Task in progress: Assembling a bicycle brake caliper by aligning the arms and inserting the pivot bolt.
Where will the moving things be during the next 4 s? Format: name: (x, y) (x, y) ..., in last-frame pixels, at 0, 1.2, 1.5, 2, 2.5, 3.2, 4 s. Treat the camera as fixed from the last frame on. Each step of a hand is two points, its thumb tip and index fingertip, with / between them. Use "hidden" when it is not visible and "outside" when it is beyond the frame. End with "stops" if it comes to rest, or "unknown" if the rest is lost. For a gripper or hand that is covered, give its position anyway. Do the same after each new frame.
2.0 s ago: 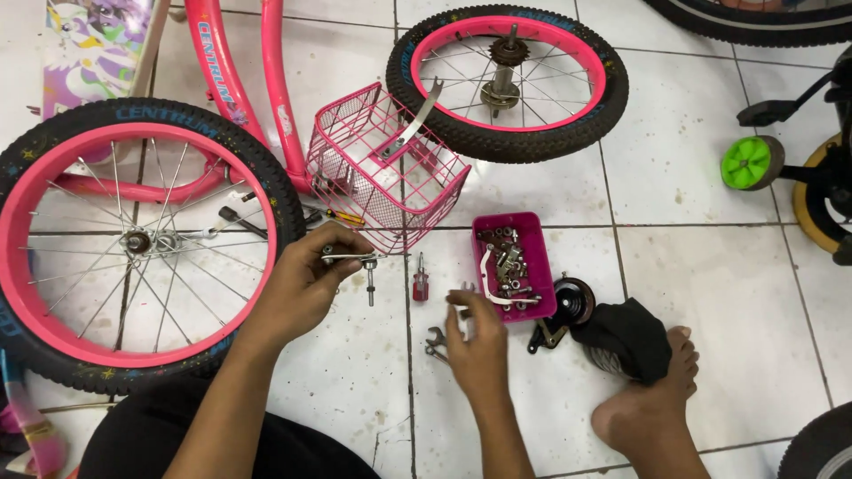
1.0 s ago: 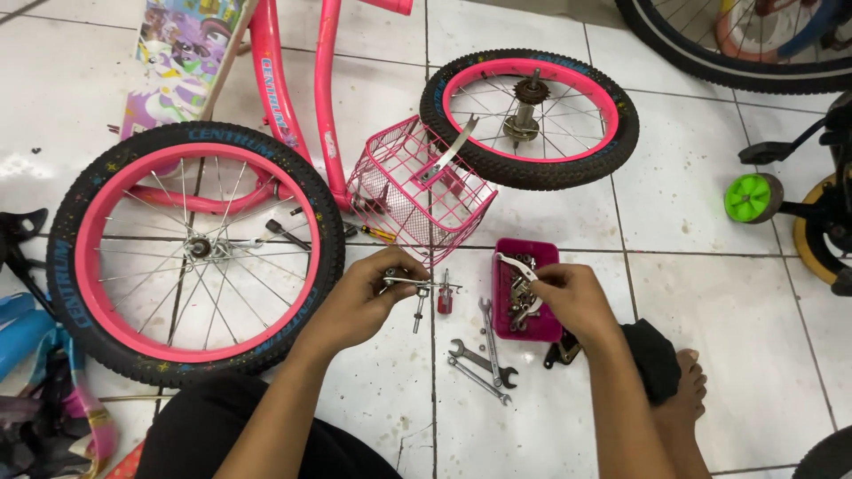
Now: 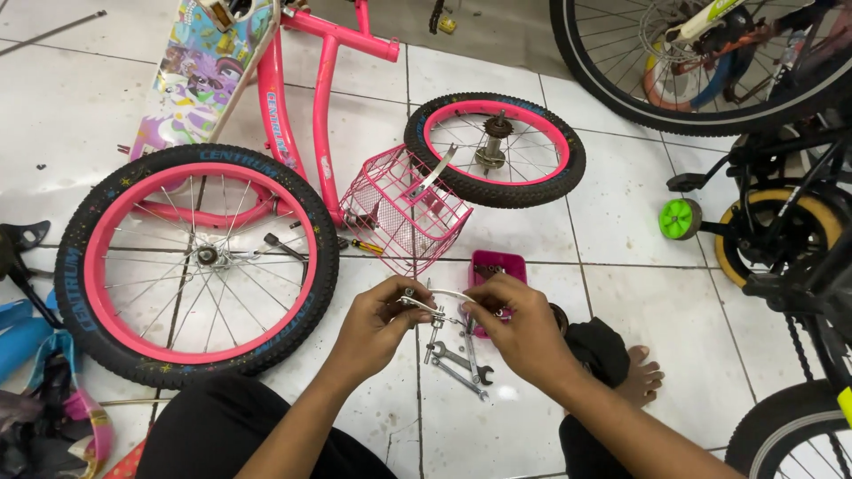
left hand: (431, 314)/(432, 295) (440, 312)/(441, 296) (439, 312)/(439, 303) (428, 302)/(423, 295) (429, 301)/(423, 297) (424, 296)/(416, 292) (410, 286)/(407, 282)
right hand: (465, 307)/(464, 296) (470, 308)/(460, 301) (470, 311)/(460, 308) (463, 331)/(457, 307) (466, 321)/(463, 307) (465, 316)/(449, 314) (450, 323)/(440, 301)

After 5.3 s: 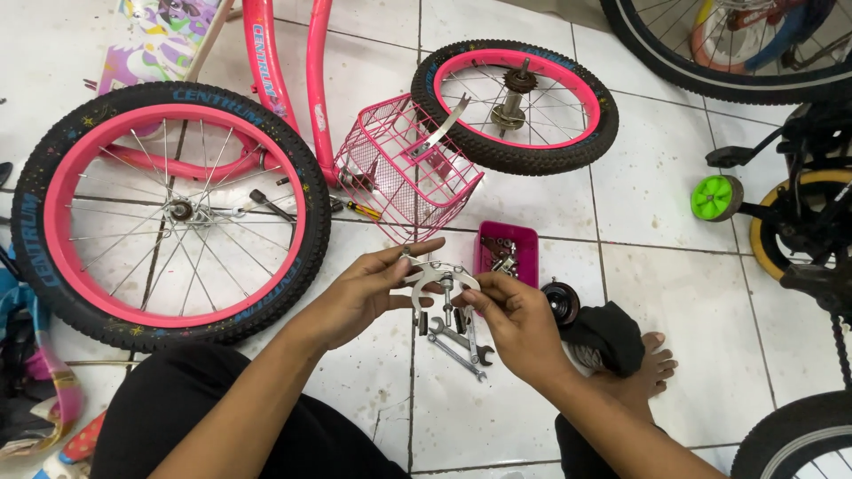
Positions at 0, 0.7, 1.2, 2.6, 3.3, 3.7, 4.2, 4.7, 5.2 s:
silver brake caliper arm with pivot bolt: (431, 275) (430, 275) (430, 289) (437, 268) (441, 264) (443, 267) (438, 271) (449, 270) (434, 263)
left hand: (411, 259)/(442, 245) (414, 279)/(438, 269) (415, 296)/(440, 279) (411, 276)/(424, 248) (409, 265)/(432, 248) (411, 267)/(433, 252) (407, 271)/(430, 259) (445, 321)/(432, 263) (419, 289)/(419, 252)
right hand: (467, 292)/(459, 286) (467, 292)/(459, 279) (460, 294)/(451, 287) (475, 286)/(464, 273) (483, 276)/(471, 264) (480, 279)/(468, 270) (478, 281)/(466, 271) (488, 274)/(477, 265) (454, 304)/(460, 263)

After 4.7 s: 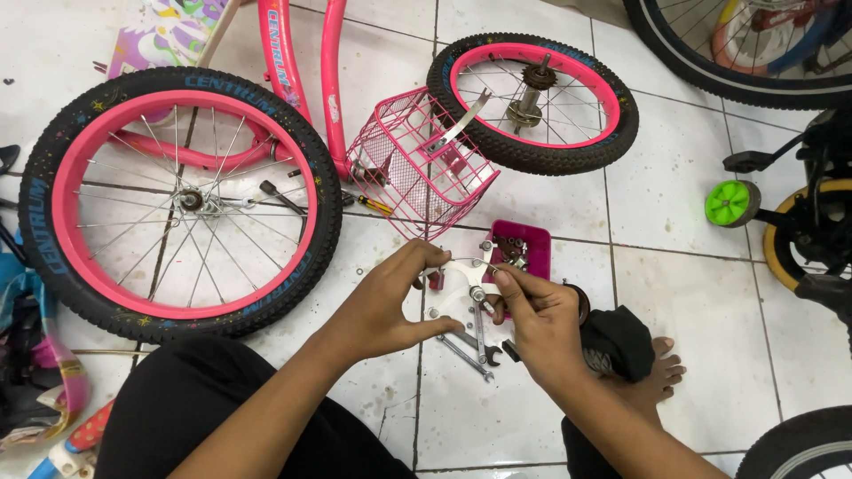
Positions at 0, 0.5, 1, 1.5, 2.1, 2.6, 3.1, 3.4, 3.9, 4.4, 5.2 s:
silver brake caliper arm with pivot bolt: (463, 270) (447, 262) (451, 268) (451, 269) (447, 256) (448, 261) (439, 271) (433, 274) (435, 272) (433, 268) (447, 268)
curved silver brake caliper arm: (486, 289) (475, 286) (480, 288) (478, 288) (476, 273) (481, 275) (473, 284) (468, 285) (471, 282) (472, 279) (478, 276)
left hand: (458, 324)/(447, 264) (431, 288)/(432, 251) (443, 288)/(432, 264) (437, 288)/(431, 263) (423, 281)/(423, 248) (439, 281)/(449, 250) (453, 303)/(447, 284) (455, 352)/(447, 274) (459, 340)/(441, 275) (455, 333)/(438, 284) (430, 256)/(432, 289)
right hand: (502, 276)/(490, 265) (466, 305)/(474, 263) (477, 298)/(485, 269) (479, 298)/(483, 282) (480, 302)/(486, 267) (489, 298)/(489, 274) (481, 302)/(485, 285) (480, 305)/(480, 288) (479, 296)/(477, 279) (470, 298)/(468, 293) (487, 284)/(478, 295)

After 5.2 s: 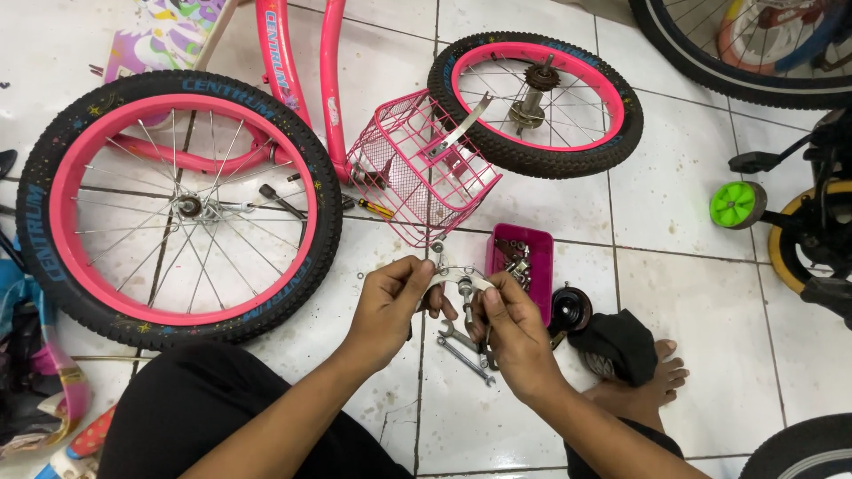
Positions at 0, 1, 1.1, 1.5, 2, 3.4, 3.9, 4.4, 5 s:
silver brake caliper arm with pivot bolt: (449, 274) (444, 279) (444, 279) (446, 278) (442, 275) (436, 289) (441, 292) (441, 300) (442, 282)
curved silver brake caliper arm: (479, 282) (482, 289) (483, 291) (486, 290) (483, 284) (471, 308) (469, 305) (468, 312) (472, 289)
left hand: (431, 263)/(433, 296) (400, 255)/(429, 285) (402, 259)/(432, 283) (430, 291)/(437, 280) (417, 290)/(430, 279) (438, 295)/(442, 303) (444, 296)/(454, 292) (416, 301)/(457, 298) (446, 286)/(453, 288)
right hand: (489, 291)/(480, 301) (439, 336)/(455, 288) (440, 337)/(456, 292) (450, 329)/(468, 278) (469, 315)/(464, 300) (427, 367)/(456, 305) (432, 363)/(463, 291) (432, 365)/(465, 294) (437, 343)/(478, 298)

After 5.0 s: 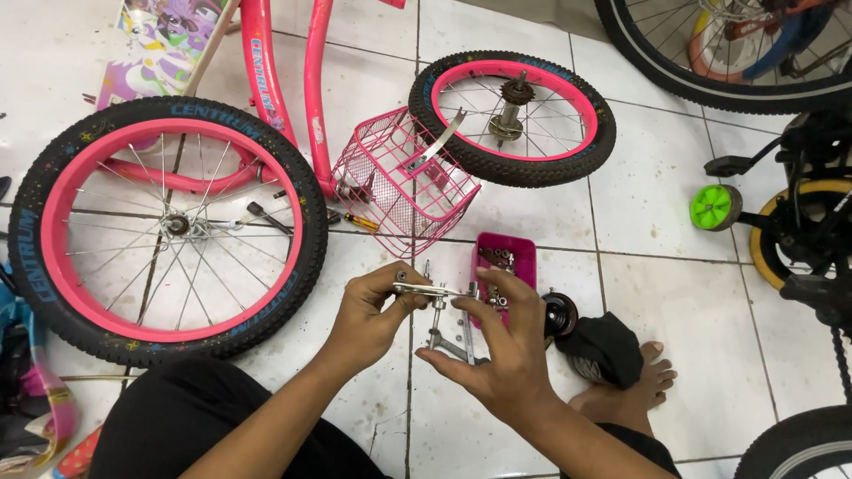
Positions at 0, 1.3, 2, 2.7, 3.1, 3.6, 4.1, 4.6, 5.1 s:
silver brake caliper arm with pivot bolt: (423, 289) (426, 291) (435, 289) (437, 302) (436, 303) (408, 257) (430, 283) (440, 272) (436, 268)
curved silver brake caliper arm: (453, 294) (451, 284) (451, 284) (458, 292) (460, 292) (449, 272) (467, 289) stops
left hand: (428, 293)/(434, 294) (408, 293)/(428, 287) (423, 295)/(423, 294) (423, 308)/(437, 293) (430, 311)/(446, 297) (403, 265)/(408, 282) (404, 293)/(444, 297) (420, 292)/(433, 275) (424, 292)/(429, 273)
right hand: (420, 348)/(457, 302) (441, 310)/(423, 329) (449, 311)/(460, 340) (448, 316)/(444, 343) (453, 315)/(449, 341) (455, 317)/(466, 332) (472, 301)/(464, 296) (478, 297)/(472, 291) (469, 300)/(467, 293)

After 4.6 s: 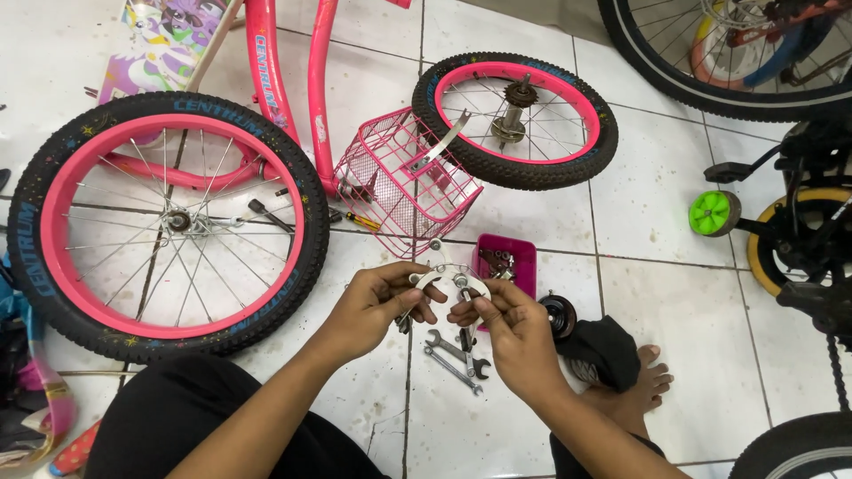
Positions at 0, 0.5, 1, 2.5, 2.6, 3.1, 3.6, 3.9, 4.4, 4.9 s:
silver brake caliper arm with pivot bolt: (441, 273) (437, 269) (433, 280) (430, 290) (430, 291) (434, 286) (427, 287) (418, 287) (413, 295) (404, 280)
curved silver brake caliper arm: (475, 285) (469, 285) (462, 288) (463, 308) (463, 309) (459, 310) (438, 307) (429, 295) (418, 306) (409, 290)
left hand: (420, 292)/(433, 276) (425, 292)/(430, 274) (426, 288)/(425, 291) (423, 296)/(425, 302) (424, 296)/(427, 303) (427, 290)/(435, 285) (426, 303)/(434, 313) (409, 290)/(419, 305) (397, 292)/(407, 300) (381, 275)/(397, 288)
right hand: (478, 299)/(472, 292) (470, 302)/(467, 294) (467, 302)/(454, 294) (428, 363)/(440, 286) (424, 354)/(433, 288) (427, 343)/(437, 285) (436, 331)/(436, 284) (440, 303)/(432, 285) (444, 336)/(433, 308) (446, 320)/(447, 305)

